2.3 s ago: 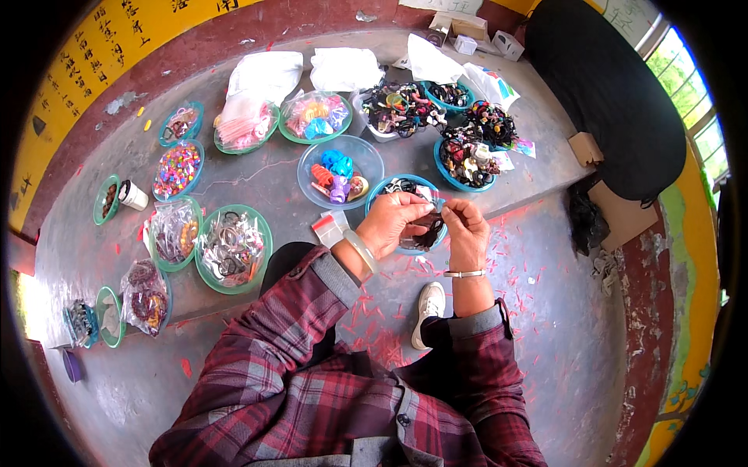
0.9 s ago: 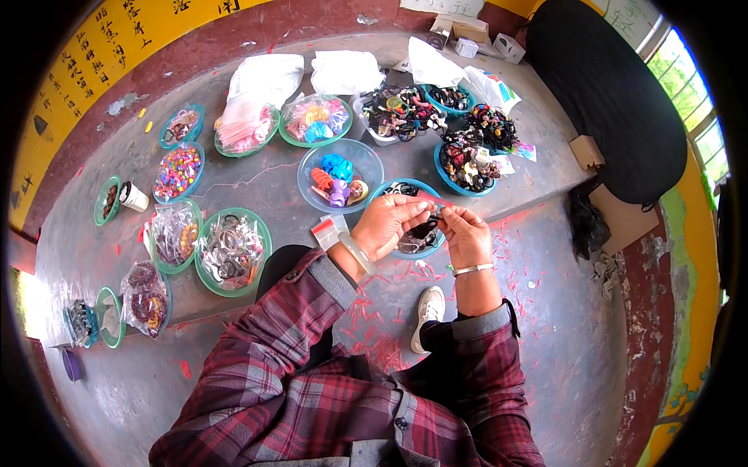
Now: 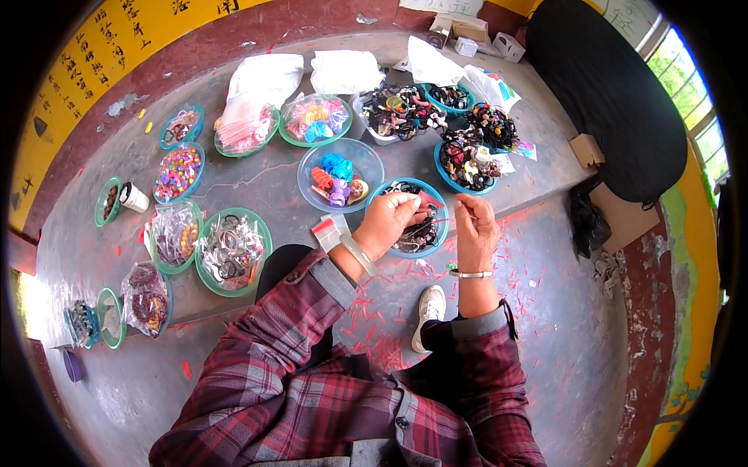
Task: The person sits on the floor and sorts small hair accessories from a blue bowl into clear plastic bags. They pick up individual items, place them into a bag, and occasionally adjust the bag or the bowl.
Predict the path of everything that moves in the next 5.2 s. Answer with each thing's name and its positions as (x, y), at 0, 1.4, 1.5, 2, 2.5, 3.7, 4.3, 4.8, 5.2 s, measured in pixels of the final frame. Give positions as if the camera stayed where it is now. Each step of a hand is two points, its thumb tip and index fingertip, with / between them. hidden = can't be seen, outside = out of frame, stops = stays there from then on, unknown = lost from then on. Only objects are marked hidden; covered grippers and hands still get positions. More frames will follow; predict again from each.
clear plastic bag with dark hair ties: (418, 222) (424, 232) (424, 232) (421, 236) (423, 237) (425, 236) (423, 232) (427, 234) (424, 229)
left hand: (418, 200)/(427, 203) (424, 221)/(434, 213) (425, 223)/(434, 216) (426, 229)/(433, 227) (420, 234)/(427, 232) (427, 231)/(435, 227) (424, 217)/(427, 215) (429, 228)/(435, 220) (425, 215)/(434, 216)
right hand: (458, 206)/(458, 200) (435, 220)/(437, 216) (435, 220)/(437, 218) (434, 226)/(438, 228) (434, 230)/(436, 231) (439, 228)/(440, 229) (434, 224)/(435, 220) (440, 226)/(440, 220) (452, 220)/(448, 217)

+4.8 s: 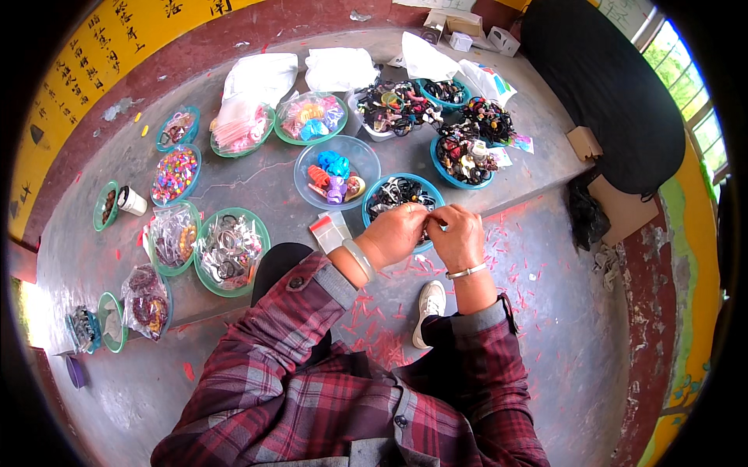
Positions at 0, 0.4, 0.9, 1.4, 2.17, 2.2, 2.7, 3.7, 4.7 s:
left hand: (425, 223)/(430, 215) (421, 210)/(430, 211) (424, 216)/(428, 208) (426, 219)/(431, 212) (424, 217)/(429, 209) (424, 218)/(429, 210) (425, 219)/(430, 212) (409, 198)/(417, 199) (415, 203)/(423, 206)
right hand: (436, 220)/(436, 215) (448, 214)/(444, 211) (434, 217)/(434, 213) (437, 219)/(438, 216) (435, 218)/(435, 215) (435, 218)/(435, 215) (439, 219)/(440, 216) (512, 229)/(513, 224) (515, 249)/(527, 245)

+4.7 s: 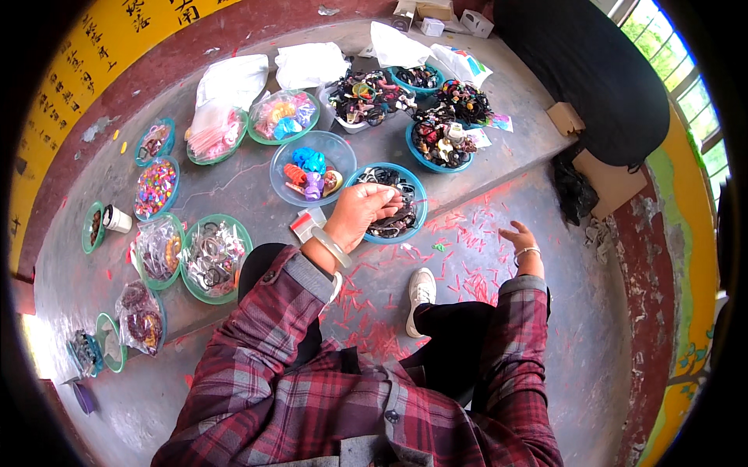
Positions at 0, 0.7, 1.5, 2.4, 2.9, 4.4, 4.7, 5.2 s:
right hand: (503, 231)/(515, 226) (508, 219)/(507, 217) (528, 212)/(512, 209) (529, 215)/(526, 191) (544, 206)/(528, 199) (421, 198)/(419, 198) stops

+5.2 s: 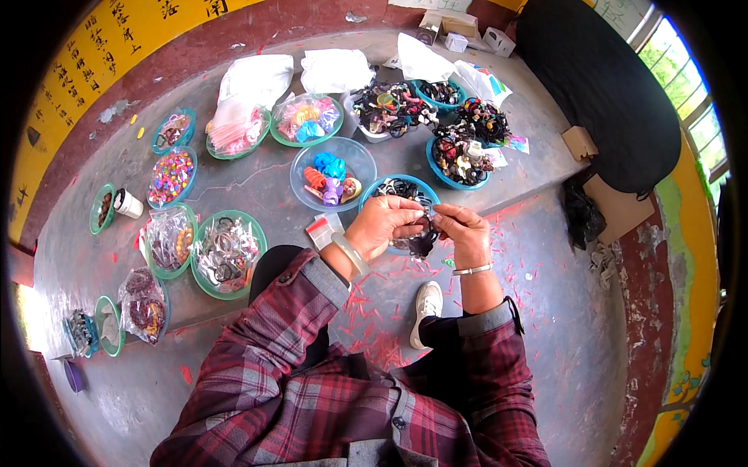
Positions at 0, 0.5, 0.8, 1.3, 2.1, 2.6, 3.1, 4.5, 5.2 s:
left hand: (416, 211)/(422, 209) (409, 206)/(419, 207) (406, 215)/(420, 208) (412, 206)/(420, 209) (419, 213)/(424, 215) (416, 206)/(424, 211) (427, 225)/(422, 213) (420, 212)/(423, 218) (418, 211)/(416, 215)

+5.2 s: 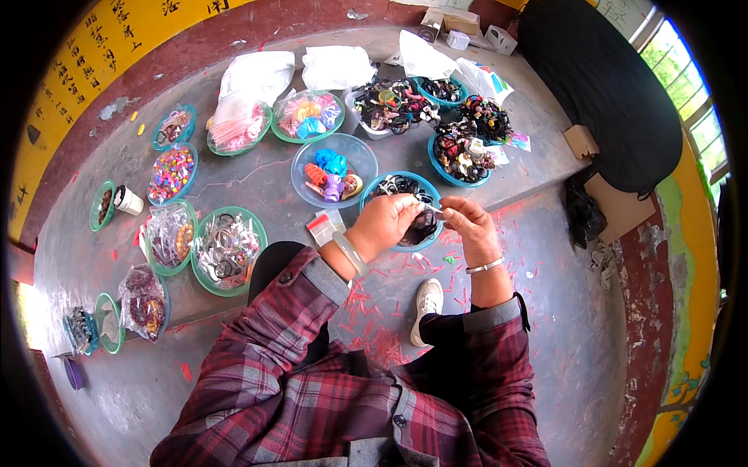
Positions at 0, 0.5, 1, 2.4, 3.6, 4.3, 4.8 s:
clear plastic bag with dark hair ties: (422, 223) (425, 232) (418, 223) (223, 264) hidden hidden hidden
left hand: (420, 207)/(419, 212) (425, 214)/(426, 225) (415, 202)/(420, 210) (208, 257)/(213, 255) (338, 171)/(346, 178) (320, 242)/(315, 239) (325, 232)/(322, 233)
right hand: (446, 207)/(444, 207) (435, 219)/(434, 218) (440, 215)/(439, 216) (429, 220)/(428, 225) (424, 220)/(422, 227) (422, 230)/(423, 236) (422, 230)/(423, 237)

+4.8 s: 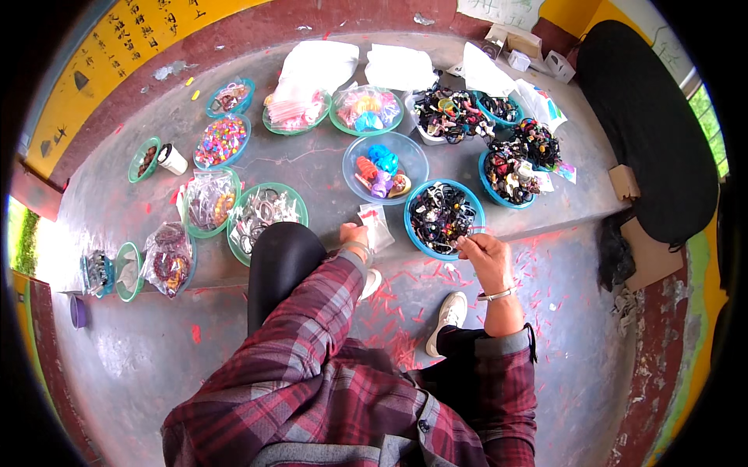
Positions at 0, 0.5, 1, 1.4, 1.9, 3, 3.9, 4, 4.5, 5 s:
empty clear plastic bag with red strip: (375, 226) (375, 227) (410, 234) (411, 251) (420, 251) (422, 257) stops
left hand: (364, 227)/(361, 227) (365, 226)/(367, 224) (401, 222)/(409, 216) (410, 228)/(416, 228) (412, 228)/(420, 224) (417, 236)/(426, 230) (418, 239)/(427, 231) stops
right hand: (463, 240)/(463, 247) (455, 244)/(456, 252) (441, 247)/(448, 239) (431, 248)/(434, 247) (437, 245)/(439, 244) (441, 237)/(448, 235) (437, 239)/(444, 235) stops

